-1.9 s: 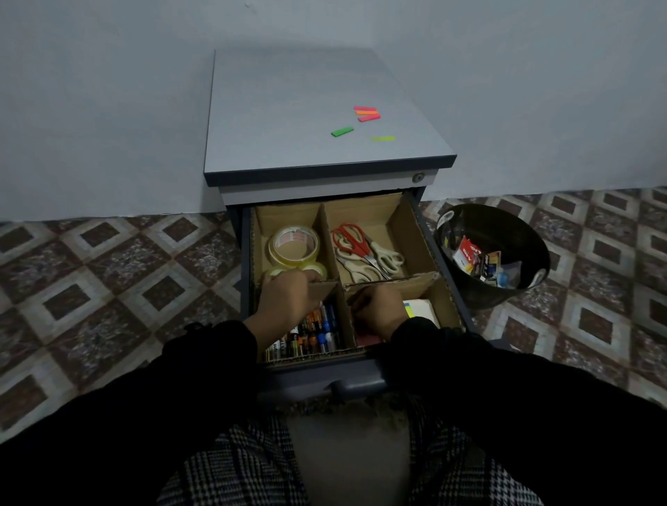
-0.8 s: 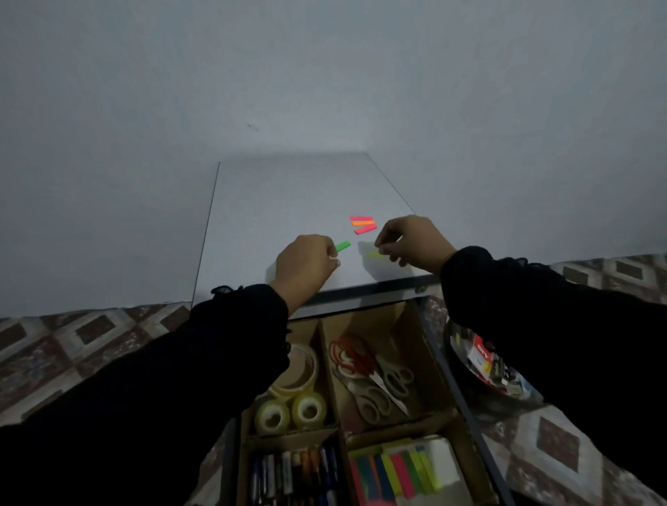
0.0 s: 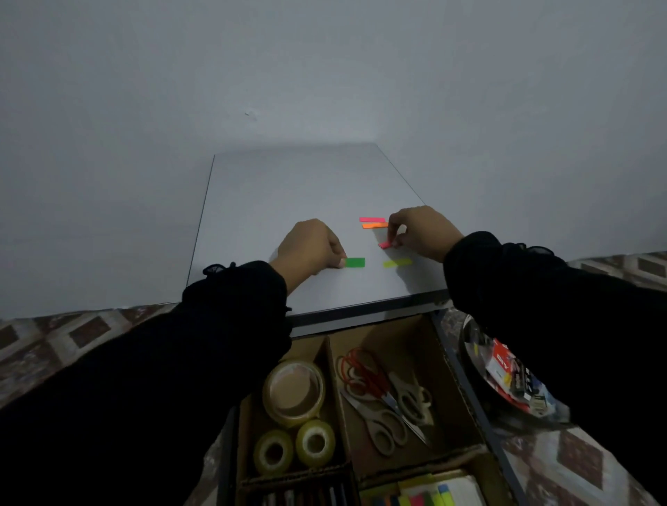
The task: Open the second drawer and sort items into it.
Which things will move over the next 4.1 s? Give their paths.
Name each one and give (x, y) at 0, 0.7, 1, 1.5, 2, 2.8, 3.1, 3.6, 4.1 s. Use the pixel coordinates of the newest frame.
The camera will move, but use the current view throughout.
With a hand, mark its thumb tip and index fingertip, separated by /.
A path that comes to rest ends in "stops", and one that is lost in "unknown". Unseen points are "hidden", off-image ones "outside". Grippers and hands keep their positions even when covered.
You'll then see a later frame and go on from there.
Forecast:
green sticky tab: (353, 263) (347, 267) (361, 254) (377, 226) (380, 227) (376, 223) (382, 226) stops
pink sticky tab: (389, 244) (399, 267) (402, 270) (399, 256) (411, 245) (413, 237) (414, 240) stops
pink sticky tab: (372, 219) (372, 219) (372, 219) (372, 219) (372, 219) hidden hidden hidden (385, 222)
left hand: (343, 262)/(342, 256) (336, 267)/(335, 262) (350, 253)/(350, 247) (369, 223)/(367, 207) (365, 225)/(370, 221) (363, 231)/(367, 216) (369, 228)/(370, 219) (369, 219)/(369, 218) (373, 220)/(373, 221)
right hand: (396, 241)/(392, 238) (396, 262)/(393, 256) (396, 264)/(399, 259) (392, 252)/(401, 248) (408, 240)/(408, 233) (413, 234)/(410, 231) (416, 239)/(410, 234) (409, 241)/(411, 236) (410, 241)/(411, 237)

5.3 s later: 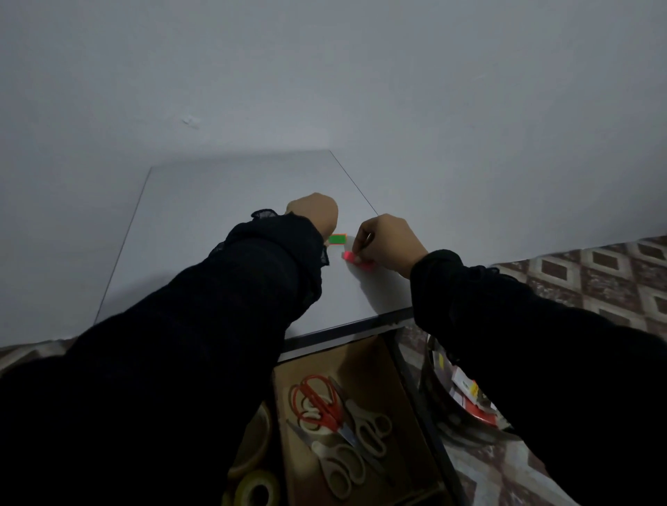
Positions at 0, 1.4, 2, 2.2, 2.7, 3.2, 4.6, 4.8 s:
green sticky tab: (337, 239) (297, 368) outside outside outside outside outside outside
pink sticky tab: (359, 261) (373, 385) outside outside outside stops
pink sticky tab: hidden (290, 375) outside outside outside outside hidden hidden
left hand: (322, 229)/(323, 228) (277, 366)/(288, 352) outside/(267, 495) outside outside outside outside outside/(280, 485)
right hand: (346, 256)/(358, 252) (372, 380)/(371, 375) outside outside outside outside outside outside

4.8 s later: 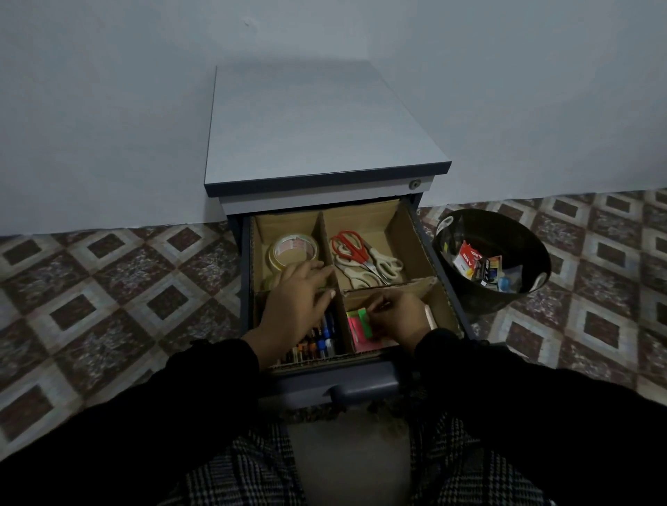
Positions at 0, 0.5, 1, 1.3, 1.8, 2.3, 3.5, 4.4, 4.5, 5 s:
pink sticky tab: hidden hidden hidden hidden (347, 294) (347, 294) (353, 272) (396, 308) (396, 312) (395, 322)
left hand: (332, 286)/(331, 259) (325, 285)/(323, 261) (334, 284)/(330, 262) (333, 268)/(333, 253) (331, 265)/(330, 247) (326, 262)/(332, 242) (327, 261)/(331, 240) (361, 329)/(353, 288) stops
right hand: (374, 317)/(370, 316) (375, 315)/(362, 315) (379, 315)/(365, 319) (376, 273)/(372, 276) (354, 272)/(347, 273) (350, 281)/(341, 283) (364, 270)/(360, 271) (402, 311)/(400, 314) (402, 316)/(403, 319) (399, 316)/(402, 324)

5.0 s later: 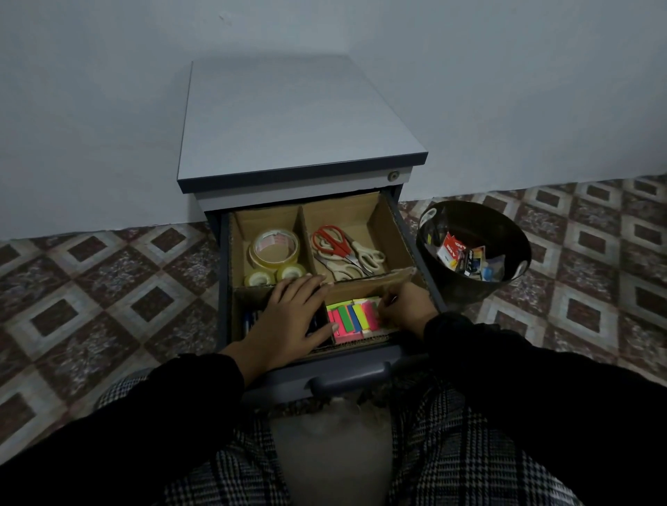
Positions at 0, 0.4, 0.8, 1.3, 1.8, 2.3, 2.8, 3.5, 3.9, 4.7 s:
gray drawer with cardboard dividers: (319, 290) (319, 290) (319, 290) (319, 295) (319, 293) (317, 287) (316, 252) (312, 226) (309, 226) (300, 225)
left hand: (339, 320)/(331, 282) (338, 320)/(331, 283) (332, 322)/(325, 283) (298, 395)/(300, 336) (294, 379)/(284, 349) (290, 370)/(286, 337) (281, 289)/(258, 269) (253, 226)/(171, 217) (246, 219)/(219, 211) (231, 216)/(213, 205)
right hand: (380, 307)/(382, 314) (379, 312)/(381, 316) (365, 306)/(377, 312) (395, 372)/(386, 331) (390, 359)/(385, 330) (384, 350)/(375, 321) (372, 272)/(373, 245) (364, 207)/(427, 184) (367, 208)/(383, 187) (358, 209)/(378, 192)

